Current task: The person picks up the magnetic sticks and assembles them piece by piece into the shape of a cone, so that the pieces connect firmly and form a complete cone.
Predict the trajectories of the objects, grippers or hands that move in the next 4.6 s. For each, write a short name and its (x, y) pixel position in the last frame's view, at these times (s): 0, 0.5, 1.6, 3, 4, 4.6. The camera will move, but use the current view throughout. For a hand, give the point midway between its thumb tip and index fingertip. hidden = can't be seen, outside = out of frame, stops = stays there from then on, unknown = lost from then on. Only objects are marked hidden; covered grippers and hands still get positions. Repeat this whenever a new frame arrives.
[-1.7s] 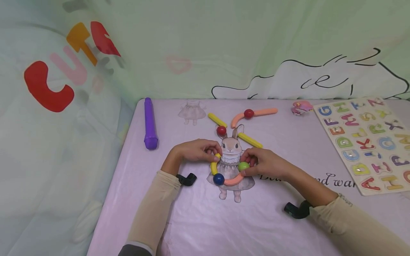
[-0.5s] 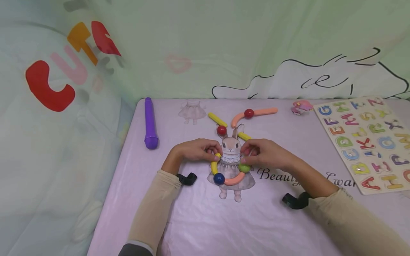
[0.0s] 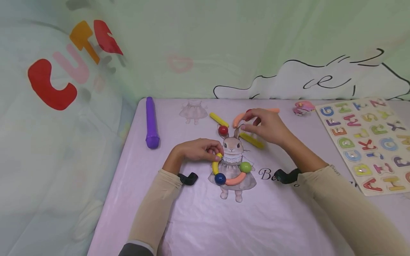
curved peach magnetic stick: (238, 119) (238, 119) (238, 121) (243, 131) (239, 149) (240, 152)
right hand: (252, 125) (248, 115) (248, 122) (250, 134) (247, 152) (248, 156)

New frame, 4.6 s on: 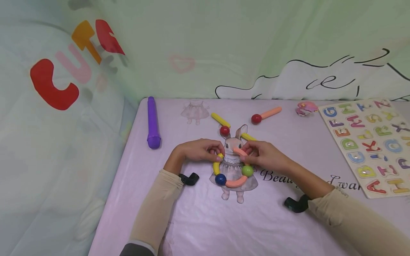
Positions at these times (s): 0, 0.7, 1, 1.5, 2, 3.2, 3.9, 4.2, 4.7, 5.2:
right hand: (249, 156) (250, 159) (250, 161) (250, 160) (250, 160) (245, 145) (236, 130) stops

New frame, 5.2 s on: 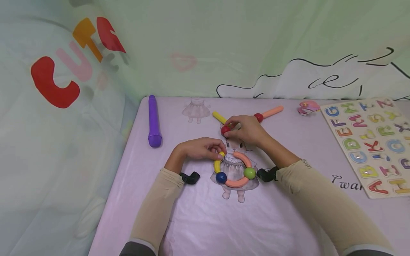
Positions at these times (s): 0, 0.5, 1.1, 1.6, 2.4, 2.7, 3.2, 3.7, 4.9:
curved peach magnetic stick: (244, 157) (244, 157) (244, 158) (245, 159) (249, 164) (249, 164) (249, 165) (249, 164) (245, 158)
red magnetic ball: (226, 131) (225, 132) (228, 132) (234, 139) (234, 148) (232, 148) (231, 149) (231, 150) (232, 152)
right hand: (235, 131) (234, 132) (236, 133) (242, 140) (243, 148) (241, 148) (242, 148) (253, 162) (250, 158)

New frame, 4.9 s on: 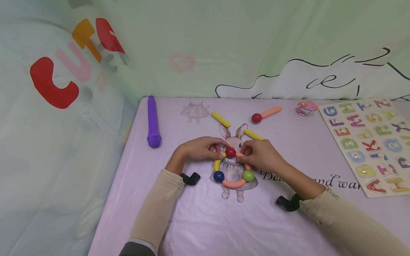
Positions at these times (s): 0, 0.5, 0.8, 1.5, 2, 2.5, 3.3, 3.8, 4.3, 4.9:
curved magnetic stick assembly with blue and green balls: (218, 176) (221, 180) (221, 180) (236, 181) stops
curved peach magnetic stick: (244, 158) (242, 157) (242, 157) (236, 150) stops
red magnetic ball: (231, 152) (227, 153) (226, 153) (223, 154) stops
right hand: (249, 158) (247, 154) (251, 162) (255, 155) (257, 155) (257, 155) (257, 156) (258, 154) (271, 138) (270, 139)

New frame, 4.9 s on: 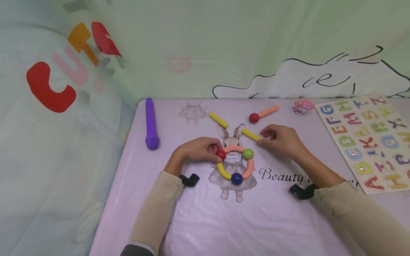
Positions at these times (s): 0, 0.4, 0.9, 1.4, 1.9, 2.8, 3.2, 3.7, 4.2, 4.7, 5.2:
curved magnetic stick assembly with blue and green balls: (236, 178) (236, 179) (235, 177) (235, 176) (235, 177) (235, 176) (232, 174) (231, 174) (231, 175) (229, 173) (221, 159)
curved peach magnetic stick: (234, 149) (235, 148) (236, 147) (236, 147) (236, 147) (236, 146) (237, 145) (236, 145) (237, 145) (238, 145) (244, 141)
red magnetic ball: (220, 154) (220, 154) (222, 152) (222, 152) (222, 152) (222, 151) (223, 148) (222, 149) (223, 149) (224, 146) (232, 136)
straight yellow magnetic stick: (252, 136) (253, 136) (254, 136) (254, 134) (254, 135) (255, 138) (255, 135) (253, 141) (252, 145) (252, 149) (252, 149)
left hand: (230, 157) (230, 157) (232, 154) (231, 156) (231, 156) (232, 153) (233, 150) stops
right hand: (268, 138) (268, 141) (269, 140) (269, 139) (267, 141) (266, 144) (263, 143) (258, 146) (259, 152) (259, 155) (257, 156)

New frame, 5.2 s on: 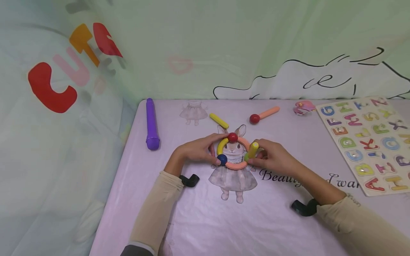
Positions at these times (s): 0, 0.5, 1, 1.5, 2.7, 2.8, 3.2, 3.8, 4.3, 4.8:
curved magnetic stick assembly with blue and green balls: (222, 160) (217, 159) (217, 158) (219, 152) stops
curved peach magnetic stick: (244, 142) (245, 148) (247, 153) (249, 164) stops
red magnetic ball: (233, 137) (234, 141) (239, 144) (246, 150) stops
straight yellow magnetic stick: (252, 150) (248, 159) (247, 165) (239, 169) stops
straight peach magnetic stick: (269, 112) (269, 112) (269, 112) hidden hidden hidden (264, 122) (268, 121) (274, 129) (271, 130)
right hand: (258, 157) (256, 167) (263, 139) (267, 117) (263, 122) (264, 122) (265, 124) (269, 125) (278, 131) (276, 132)

